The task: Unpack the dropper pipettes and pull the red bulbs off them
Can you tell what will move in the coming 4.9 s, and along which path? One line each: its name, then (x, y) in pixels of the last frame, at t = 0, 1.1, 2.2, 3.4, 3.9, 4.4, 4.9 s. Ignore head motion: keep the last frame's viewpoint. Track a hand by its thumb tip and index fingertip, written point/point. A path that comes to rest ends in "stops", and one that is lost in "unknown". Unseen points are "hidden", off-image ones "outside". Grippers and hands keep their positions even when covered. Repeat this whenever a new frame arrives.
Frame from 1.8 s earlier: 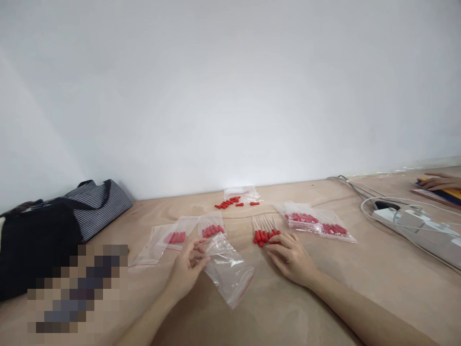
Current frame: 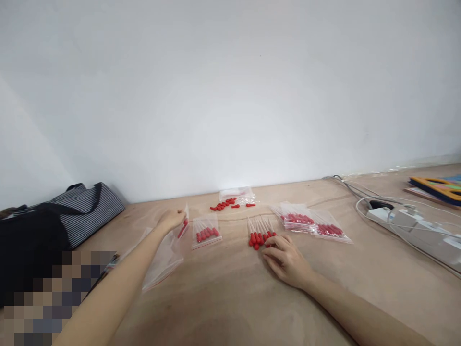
clear zip bag for pipettes: (183, 227) (245, 269) (228, 284) (235, 301) (237, 296) (239, 287) (238, 282)
left hand: (184, 213)/(183, 222) (242, 248)/(241, 254) (254, 267)/(254, 264) (252, 267)/(258, 281) (251, 266)/(256, 277) (233, 315)/(239, 274) (233, 298)/(243, 275)
right hand: (269, 255)/(262, 256) (250, 269)/(245, 264) (274, 276)/(267, 280) (265, 277)/(265, 287) (269, 274)/(269, 285) (266, 281)/(259, 285) (262, 304)/(257, 282)

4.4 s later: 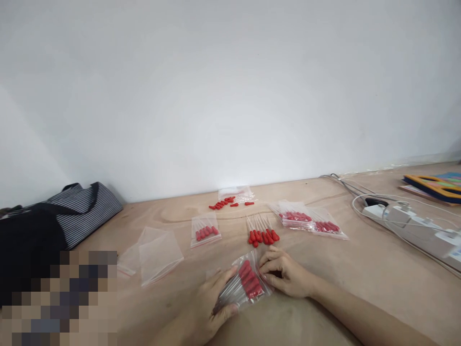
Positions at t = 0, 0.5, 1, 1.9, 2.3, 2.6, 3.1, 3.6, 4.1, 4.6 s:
empty clear zip bag: (160, 257) (160, 257) (160, 257) (160, 257) (160, 257) (160, 252) (171, 243) stops
clear zip bag for pipettes: (238, 284) (237, 279) (236, 279) (229, 274) stops
bunch of red-bulb pipettes: hidden hidden (252, 278) (278, 251) (278, 223) (270, 227) (269, 230) hidden hidden hidden
left hand: (232, 311)/(238, 271) (232, 295)/(242, 272) (230, 293)/(240, 272) (222, 287)/(233, 270) (184, 262)/(184, 248) (176, 266)/(169, 252) (177, 255)/(176, 242) (222, 275)/(227, 257) (224, 288)/(231, 260) (227, 286)/(236, 265)
right hand: (265, 277)/(258, 282) (261, 300)/(255, 278) (258, 303)/(252, 280) (280, 254)/(276, 254) (276, 224)/(274, 223) (267, 226)/(270, 226) (265, 229)/(268, 228) (267, 237)/(268, 229) (264, 242)/(260, 238) (252, 288)/(244, 276)

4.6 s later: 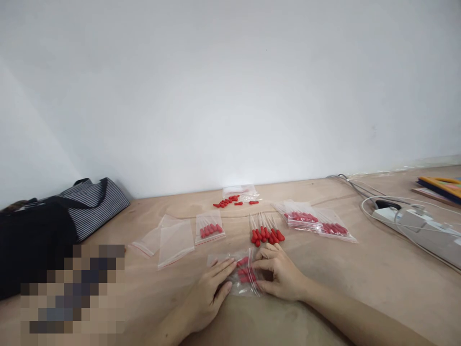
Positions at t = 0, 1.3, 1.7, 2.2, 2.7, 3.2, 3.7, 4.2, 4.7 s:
clear zip bag for pipettes: (235, 273) (232, 271) (232, 270) (232, 274) (239, 277) (229, 274) (224, 286) (175, 247) (172, 236)
bunch of red-bulb pipettes: (246, 275) (294, 236) (276, 228) (275, 232) (275, 232) (275, 232) (275, 232) hidden hidden
red-bulb dropper pipette: (241, 262) (241, 262) (241, 262) (241, 262) (244, 267) (288, 248) (287, 228) stops
left hand: (231, 283)/(240, 263) (225, 282)/(235, 261) (224, 283)/(233, 260) (225, 285)/(233, 262) (232, 292)/(240, 267) (218, 287)/(231, 266) (206, 284)/(203, 260) (168, 234)/(162, 225) (182, 248)/(181, 235)
right hand: (256, 286)/(248, 274) (298, 242)/(295, 240) (273, 230)/(279, 232) (265, 259)/(263, 258) (251, 271)/(253, 272) (293, 250)/(292, 254) (286, 233)/(288, 240) (286, 235)/(285, 239) (284, 238)/(284, 241)

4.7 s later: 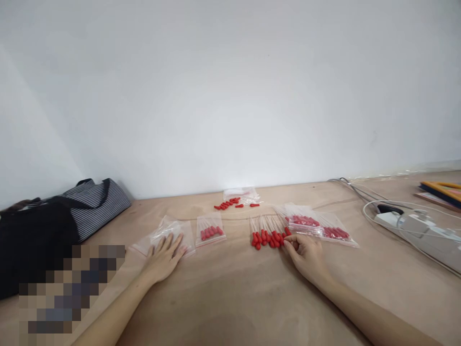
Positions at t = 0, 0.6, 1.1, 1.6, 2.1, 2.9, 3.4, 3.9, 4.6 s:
clear zip bag for pipettes: (210, 230) (210, 227) (227, 245) (232, 262) (230, 257) (231, 255) (231, 258) (237, 262) (238, 266)
left hand: (183, 250)/(181, 236) (213, 236)/(218, 237) (239, 266)/(237, 250) (239, 303)/(244, 265) (244, 273)/(246, 285) (247, 274)/(243, 280) (239, 260)/(236, 270) (226, 275)/(234, 261) (228, 277)/(234, 270)
right hand: (285, 241)/(285, 245) (286, 244)/(285, 244) (281, 253)/(275, 246) (255, 271)/(249, 271) (255, 267)/(246, 263) (252, 270)/(249, 275) (254, 276)/(253, 283) (259, 272)/(249, 268) (246, 288)/(250, 271)

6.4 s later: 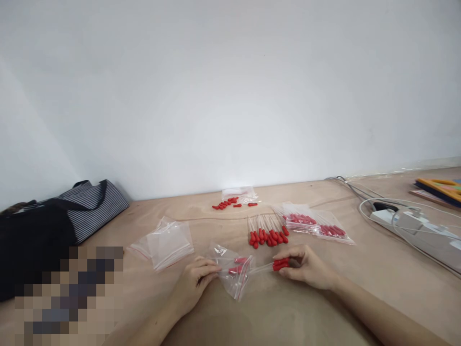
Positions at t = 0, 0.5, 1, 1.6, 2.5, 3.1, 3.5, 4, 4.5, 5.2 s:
clear zip bag for pipettes: (232, 269) (229, 272) (230, 272) (232, 273) (231, 269) (234, 271) (231, 269) (208, 262) (179, 238) (179, 237)
bunch of red-bulb pipettes: (279, 264) (284, 230) (283, 233) (283, 235) (283, 235) (283, 235) (283, 235) (283, 235) (283, 235) hidden
pair of red-bulb pipettes: (238, 265) (238, 265) (238, 265) (238, 265) (237, 267) (260, 277) (273, 272) (285, 269) (289, 274) (271, 237)
left hand: (217, 272)/(225, 272) (211, 273)/(221, 274) (211, 274)/(221, 274) (216, 277)/(223, 270) (221, 284)/(227, 259) (221, 290)/(228, 262) (212, 265)/(208, 257) (190, 247)/(187, 233) (176, 232)/(177, 226) (188, 246)/(187, 241)
right hand: (280, 270)/(273, 263) (282, 233)/(281, 229) (281, 235)/(282, 227) (253, 279)/(245, 281) (245, 279)/(239, 270) (261, 283)/(256, 278) (272, 280)/(270, 267) (287, 272)/(290, 275) (285, 276)/(292, 283) (263, 227)/(269, 232)

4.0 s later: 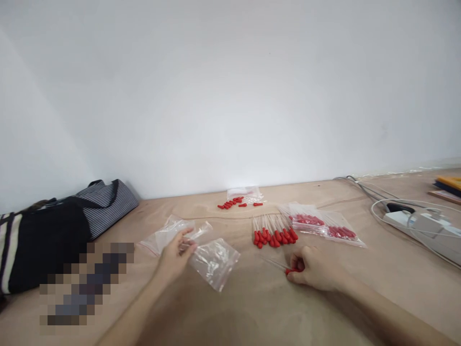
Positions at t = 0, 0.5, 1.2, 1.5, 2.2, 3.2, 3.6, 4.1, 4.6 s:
clear zip bag for pipettes: (213, 260) (186, 236) stops
clear zip bag for pipettes: (308, 216) (308, 216) (308, 216) (300, 212) (306, 218) (261, 240) (249, 280) (251, 285) (251, 285)
pair of red-bulb pipettes: (291, 270) (295, 275) (277, 237) hidden hidden hidden hidden hidden hidden
red-bulb dropper pipette: hidden (238, 241) (238, 241) (238, 241) (238, 241) (238, 241) (238, 241) (238, 241) (251, 242)
left hand: (196, 244)/(194, 231) (183, 230)/(184, 224) (194, 244)/(193, 239) (197, 246)/(198, 241) (232, 229)/(238, 220) (243, 241)/(248, 235) (224, 252)/(229, 244) (235, 240)/(236, 239) (253, 231)/(250, 239)
right hand: (293, 274)/(297, 276) (291, 276)/(298, 284) (268, 227)/(274, 232) (290, 215)/(294, 218) (314, 217)/(320, 225) (274, 230)/(276, 236) (260, 259)/(263, 269) (270, 268)/(273, 277) (269, 270)/(271, 277)

